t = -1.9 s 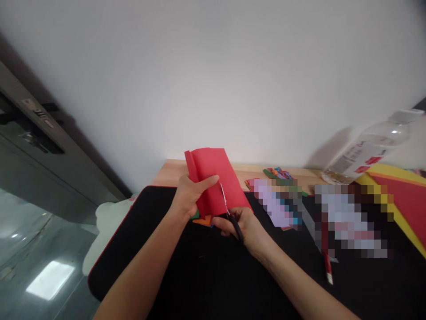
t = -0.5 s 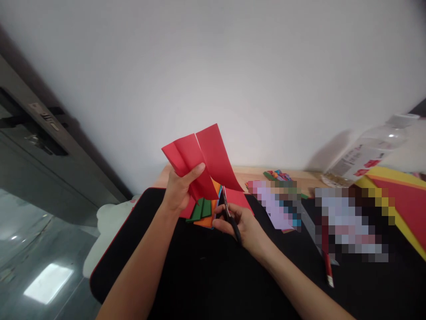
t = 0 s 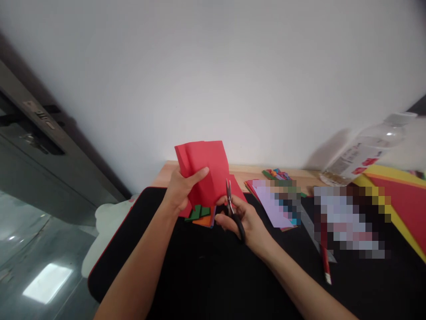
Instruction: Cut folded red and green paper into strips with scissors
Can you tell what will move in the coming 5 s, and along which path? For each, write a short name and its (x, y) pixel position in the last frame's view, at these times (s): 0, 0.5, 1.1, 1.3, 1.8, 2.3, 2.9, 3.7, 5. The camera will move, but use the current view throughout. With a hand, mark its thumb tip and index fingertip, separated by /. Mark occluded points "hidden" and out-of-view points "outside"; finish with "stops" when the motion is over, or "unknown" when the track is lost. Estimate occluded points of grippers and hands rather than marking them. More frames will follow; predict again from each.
black-handled scissors: (232, 209) (227, 212) (226, 217) (230, 214) (233, 212) stops
creased red paper sheet: (203, 172) (206, 177) (208, 179) (213, 182) (217, 183) (218, 183) stops
left hand: (209, 169)/(205, 164) (211, 171)/(207, 166) (213, 170)/(213, 168) (220, 174)/(219, 172) (224, 179)/(222, 178) (225, 179)/(223, 179) stops
right hand: (214, 217)/(217, 206) (213, 228)/(209, 202) (214, 232)/(217, 225) (219, 225)/(214, 219) (221, 224)/(209, 211) (218, 224)/(213, 214) (219, 218)/(214, 217) (218, 218)/(219, 219) (220, 217)/(219, 219)

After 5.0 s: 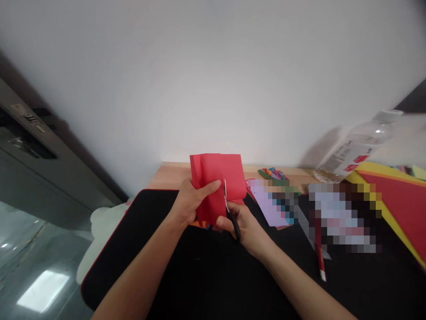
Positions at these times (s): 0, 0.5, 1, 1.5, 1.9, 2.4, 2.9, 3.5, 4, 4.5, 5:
creased red paper sheet: (214, 187) (214, 187) (214, 186) (209, 190) (213, 194) (212, 194) (212, 194) (212, 195) (212, 194) (213, 198) (213, 198)
left hand: (221, 182)/(219, 181) (221, 182)/(219, 181) (221, 182)/(218, 180) (213, 177)/(210, 174) (219, 182)/(215, 179) (219, 182)/(214, 178) (218, 181)/(214, 178) (219, 181)/(214, 178) (218, 180)/(214, 179) (222, 183)/(218, 181) (222, 185)/(219, 182)
right hand: (214, 219)/(214, 221) (214, 218)/(216, 221) (214, 216)/(215, 219) (212, 219)/(215, 223) (213, 220)/(205, 215) (213, 221)/(209, 219) (214, 220)/(212, 221) (214, 220)/(216, 223) (212, 221)/(218, 225) (214, 219)/(216, 222) (214, 217)/(214, 221)

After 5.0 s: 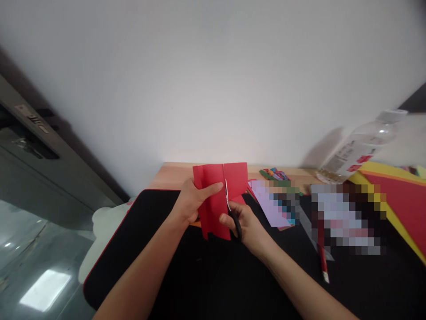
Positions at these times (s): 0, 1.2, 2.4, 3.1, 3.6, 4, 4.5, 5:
black-handled scissors: (230, 210) (230, 209) (230, 209) (229, 209) (263, 187) (253, 191) (258, 189) (251, 192)
creased red paper sheet: (214, 198) (214, 198) (213, 198) (212, 198) (212, 195) (206, 196) (201, 187) (219, 194)
red paper strip: hidden hidden hidden hidden (231, 198) (233, 198) (242, 194) (231, 196)
left hand: (224, 185)/(221, 182) (224, 184)/(220, 183) (224, 186)/(220, 183) (222, 184)/(218, 184) (216, 178)/(216, 170) (217, 182)/(216, 176) (206, 173)/(205, 171) (228, 199)/(240, 200)
right hand: (215, 217)/(216, 221) (215, 216)/(220, 222) (215, 217)/(222, 222) (214, 218)/(224, 221) (240, 189)/(244, 181) (230, 196)/(240, 191) (239, 190)/(250, 188) (241, 185)/(231, 191)

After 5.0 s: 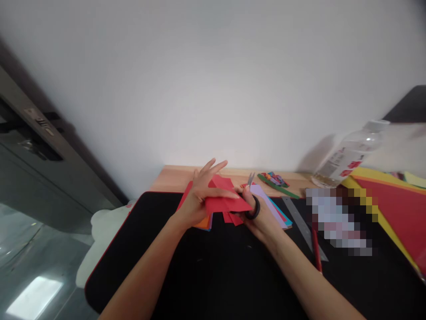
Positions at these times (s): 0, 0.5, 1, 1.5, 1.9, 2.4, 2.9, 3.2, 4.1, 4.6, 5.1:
black-handled scissors: (250, 194) (250, 194) (238, 203) (222, 216) stops
creased red paper sheet: (220, 196) (222, 184) (202, 172) (202, 172) (196, 170) (202, 175) stops
left hand: (229, 200)/(240, 200) (213, 175)/(222, 180) (209, 176)/(206, 168) (209, 175)/(206, 170) (204, 172)/(201, 168) (213, 179)/(209, 173) (213, 179)/(209, 174) (214, 180)/(209, 174) (214, 181)/(210, 174) (214, 180)/(210, 174) (212, 176)/(208, 172)
right hand: (240, 187)/(231, 193) (230, 197)/(238, 194) (222, 205)/(224, 199) (211, 234)/(210, 224) (209, 236)/(208, 226) (210, 232)/(209, 224) (211, 233)/(208, 222) (209, 232)/(209, 223) (211, 231)/(211, 227) stops

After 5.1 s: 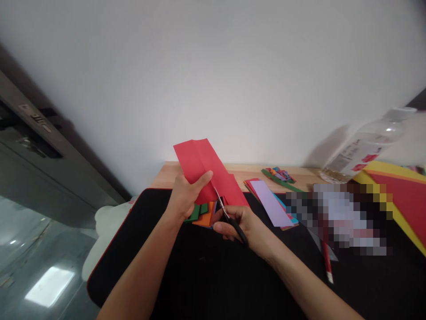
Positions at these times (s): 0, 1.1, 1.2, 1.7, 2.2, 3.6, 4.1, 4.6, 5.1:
creased red paper sheet: (202, 171) (204, 172) (204, 172) (203, 173) (203, 172) (204, 173) (209, 178) (204, 180) (206, 183)
left hand: (213, 172)/(209, 168) (212, 173)/(209, 171) (212, 173)/(209, 170) (212, 173)/(208, 172) (212, 172)/(209, 175) (212, 173)/(209, 171) (219, 178)/(217, 178) (209, 171)/(208, 169) (211, 172)/(208, 172)

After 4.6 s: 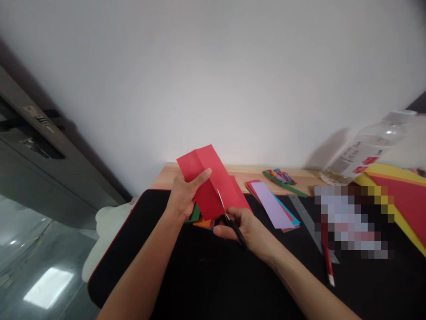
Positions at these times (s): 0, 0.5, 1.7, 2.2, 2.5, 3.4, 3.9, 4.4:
black-handled scissors: (228, 219) (227, 219) (227, 218) (227, 218) (227, 218) (245, 198) (253, 195) (251, 194)
creased red paper sheet: (206, 181) (207, 184) (207, 185) (207, 184) (207, 184) (195, 166) (218, 176) (224, 181)
left hand: (211, 172)/(209, 170) (212, 173)/(209, 173) (213, 174)/(209, 175) (213, 174)/(209, 174) (212, 174)/(209, 175) (192, 161)/(188, 155) (200, 165)/(192, 151) (225, 199)/(222, 163)
right hand: (213, 235)/(214, 226) (212, 235)/(211, 228) (209, 229)/(215, 231) (210, 231)/(217, 232) (210, 231)/(219, 234) (227, 200)/(228, 199) (238, 195)/(241, 191) (249, 197)/(243, 182)

